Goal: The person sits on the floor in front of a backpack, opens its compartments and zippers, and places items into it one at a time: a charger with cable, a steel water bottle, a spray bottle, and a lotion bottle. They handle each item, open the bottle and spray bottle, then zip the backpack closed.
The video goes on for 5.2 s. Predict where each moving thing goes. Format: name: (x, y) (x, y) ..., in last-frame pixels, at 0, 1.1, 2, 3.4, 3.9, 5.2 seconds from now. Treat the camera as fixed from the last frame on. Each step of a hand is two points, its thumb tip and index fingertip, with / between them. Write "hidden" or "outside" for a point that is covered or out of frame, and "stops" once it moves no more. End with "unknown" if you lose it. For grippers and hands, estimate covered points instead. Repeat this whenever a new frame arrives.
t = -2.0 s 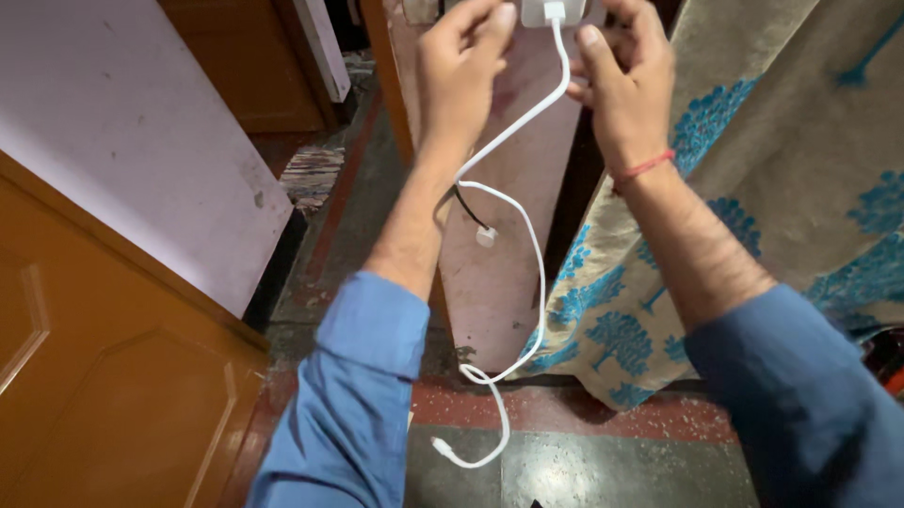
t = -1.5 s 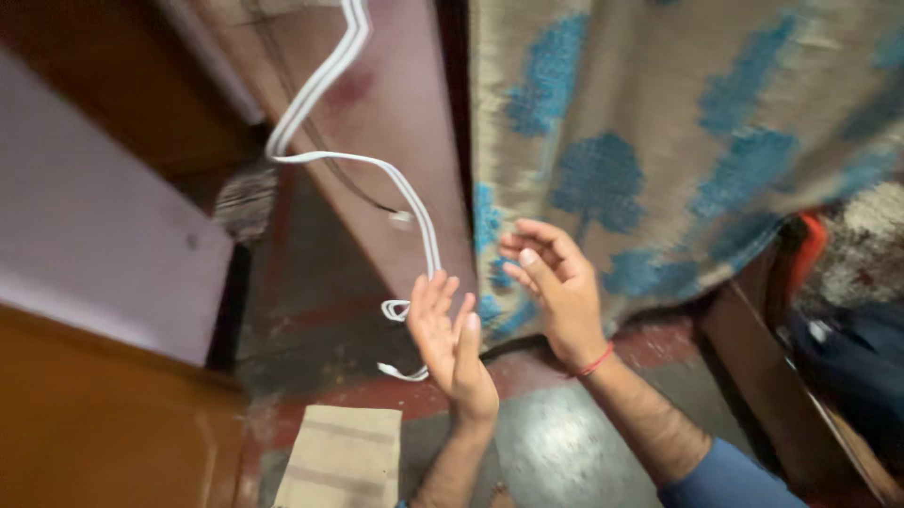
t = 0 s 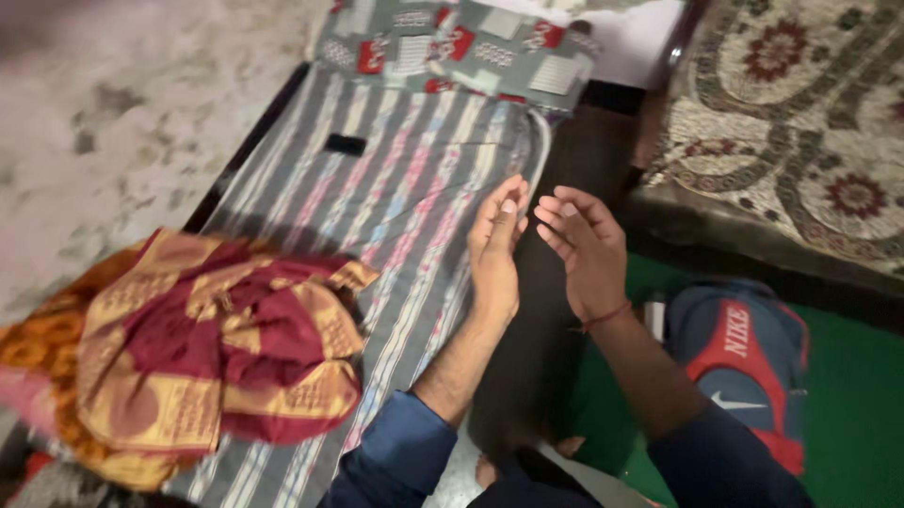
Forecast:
steel water bottle with black lid: (654, 320) (654, 320) (654, 320) (654, 320) (648, 339) (864, 285)
left hand: (505, 203)/(515, 181) (657, 14)/(669, 18) outside (789, 367)/(761, 373) (750, 380)/(723, 383) (883, 261)/(841, 326)
right hand: (570, 209)/(559, 193) (731, 60)/(729, 54) outside (691, 343)/(686, 350) (680, 344)/(650, 356) outside

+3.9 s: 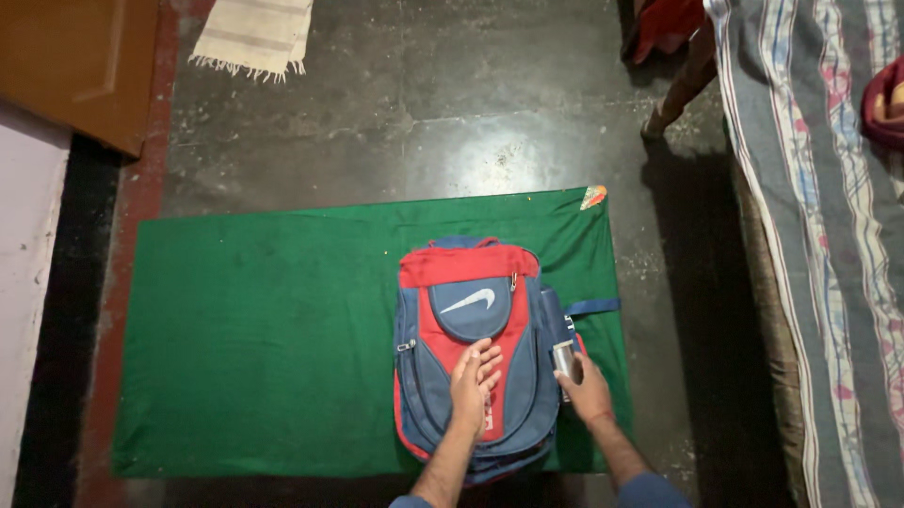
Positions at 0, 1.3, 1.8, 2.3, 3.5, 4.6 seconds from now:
steel water bottle with black lid: (564, 360) (786, 421) outside outside outside outside
left hand: (474, 343)/(489, 332) outside/(746, 342) outside outside outside outside

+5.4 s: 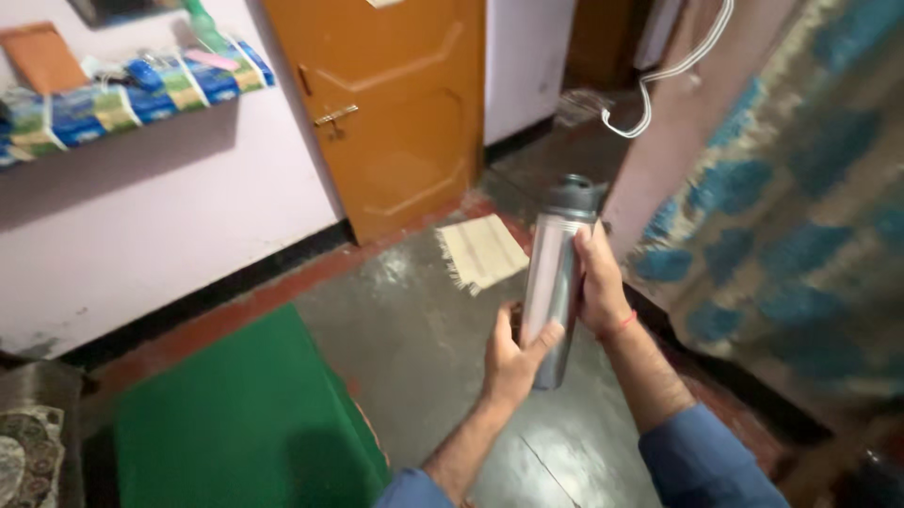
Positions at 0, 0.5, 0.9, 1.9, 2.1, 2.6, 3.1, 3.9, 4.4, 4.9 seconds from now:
steel water bottle with black lid: (557, 285) (452, 216) (382, 178) (281, 112) (255, 103) (210, 84) (203, 83) (215, 87) (212, 82) (182, 84)
left hand: (551, 324)/(537, 300) (425, 214)/(422, 215) (346, 155)/(367, 159) (229, 90)/(230, 87) (221, 78)/(205, 73) (195, 53)/(175, 44) (175, 58)/(162, 43) (182, 65)/(165, 49) (173, 44)/(155, 25) (152, 36)/(103, 19)
right hand: (585, 227)/(554, 216) (446, 130)/(408, 143) (357, 74)/(323, 93) (217, 2)/(195, 21) outside outside outside (147, 4)/outside outside outside

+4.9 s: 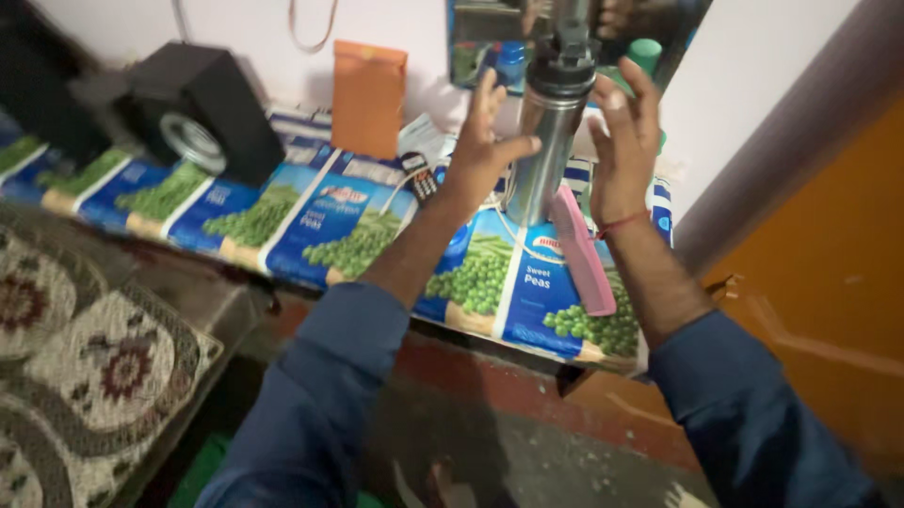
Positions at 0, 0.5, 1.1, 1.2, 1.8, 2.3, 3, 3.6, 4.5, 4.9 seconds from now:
left hand: (533, 143)/(489, 72) (300, 351)/(275, 297) unknown
right hand: (613, 97)/(624, 65) (359, 313)/(340, 286) outside unknown

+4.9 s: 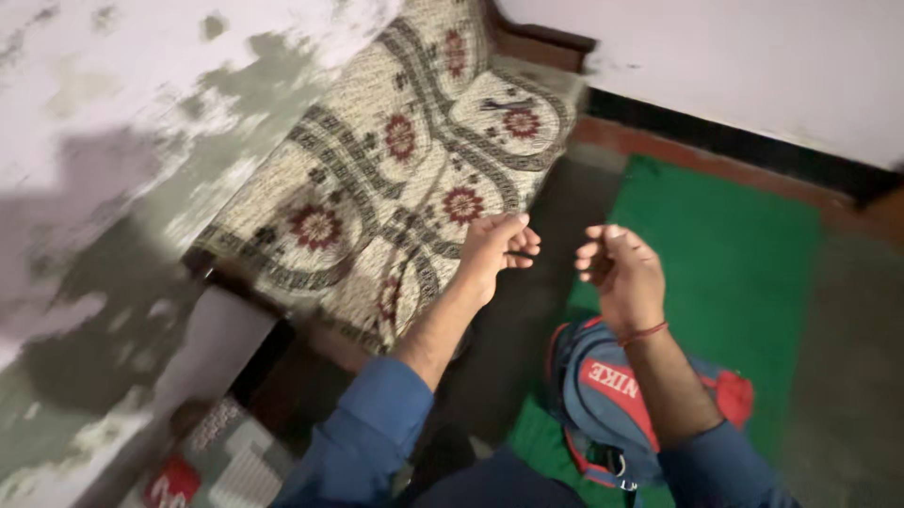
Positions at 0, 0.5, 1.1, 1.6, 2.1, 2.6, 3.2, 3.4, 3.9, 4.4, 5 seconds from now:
red and blue Nike backpack: (621, 402) (621, 402) (621, 402) (621, 402) (621, 402) (621, 402) (639, 412) (636, 406) (628, 392) (636, 396) (641, 398)
left hand: (523, 217)/(521, 238) (631, 177)/(625, 195) (761, 321)/(723, 346) (769, 366)/(743, 399) (688, 396)/(668, 408) (659, 397)/(661, 415) (592, 376)/(615, 392) (609, 385)/(617, 389) (645, 390)/(655, 396) (627, 387)/(638, 393) (623, 399)/(629, 423)
right hand: (611, 231)/(593, 232) (669, 234)/(648, 232) (744, 387)/(732, 373) (735, 433)/(714, 412) (663, 424)/(650, 405) (639, 414)/(652, 420) (608, 407)/(611, 406) (607, 407)/(603, 399) (654, 383)/(670, 394) (644, 389)/(660, 398) (646, 448)/(665, 447)

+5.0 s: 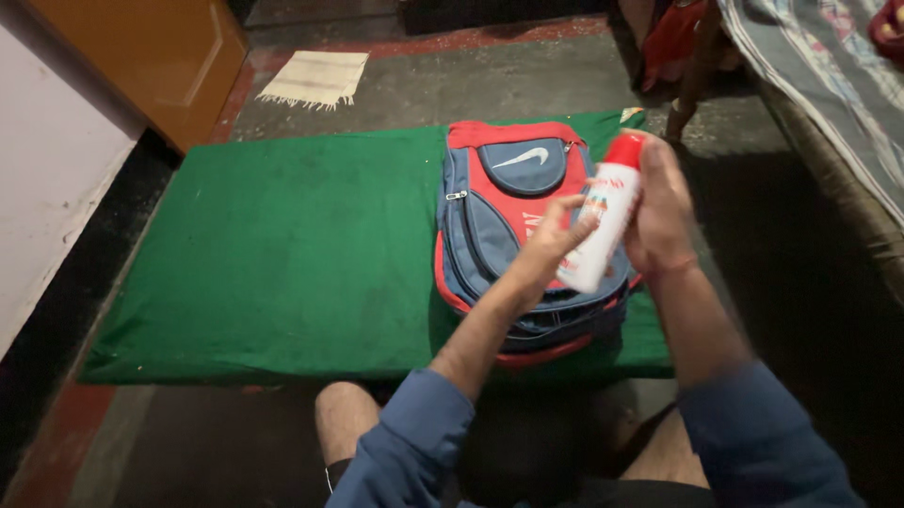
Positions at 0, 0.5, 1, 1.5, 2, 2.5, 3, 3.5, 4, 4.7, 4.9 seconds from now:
white Candid bottle with red cap: (603, 212) (564, 216) (552, 168) outside outside outside outside outside outside outside outside
left hand: (583, 214)/(596, 207) (524, 215)/(580, 225) (514, 171)/(564, 182) outside outside outside outside outside outside outside outside
right hand: (651, 148)/(618, 142) (609, 131)/(558, 113) (597, 77)/(540, 73) outside outside outside outside unknown

